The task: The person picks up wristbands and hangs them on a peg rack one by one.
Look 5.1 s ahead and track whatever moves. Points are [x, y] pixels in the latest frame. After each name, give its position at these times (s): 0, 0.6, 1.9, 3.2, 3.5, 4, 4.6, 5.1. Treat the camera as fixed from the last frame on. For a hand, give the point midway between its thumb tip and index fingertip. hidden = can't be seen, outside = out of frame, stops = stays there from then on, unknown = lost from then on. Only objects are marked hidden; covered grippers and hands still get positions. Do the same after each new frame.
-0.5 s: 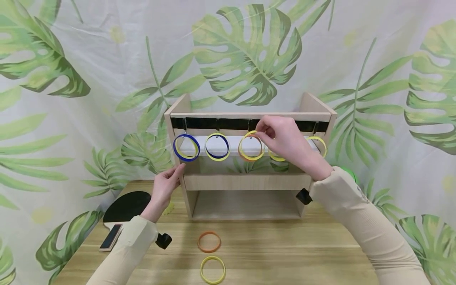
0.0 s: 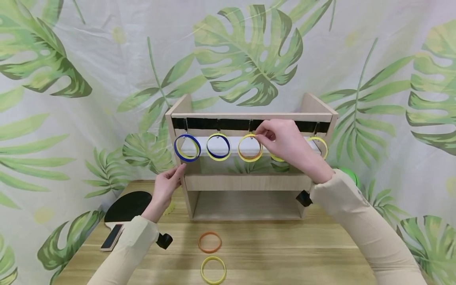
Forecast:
yellow wristband: [213, 270] [213, 270] [229, 258] [284, 148] stops
right hand: [248, 138] [225, 222] [223, 243] [277, 137] [280, 137] [240, 195] [215, 233] [210, 236]

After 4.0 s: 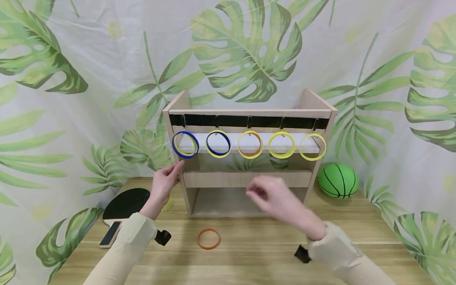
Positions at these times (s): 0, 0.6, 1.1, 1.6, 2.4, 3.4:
orange wristband: [209, 238] [209, 238] [209, 239] [221, 241] [290, 179] [312, 146]
right hand: [239, 192] [213, 230] [208, 233] [215, 226] [285, 168] [308, 135]

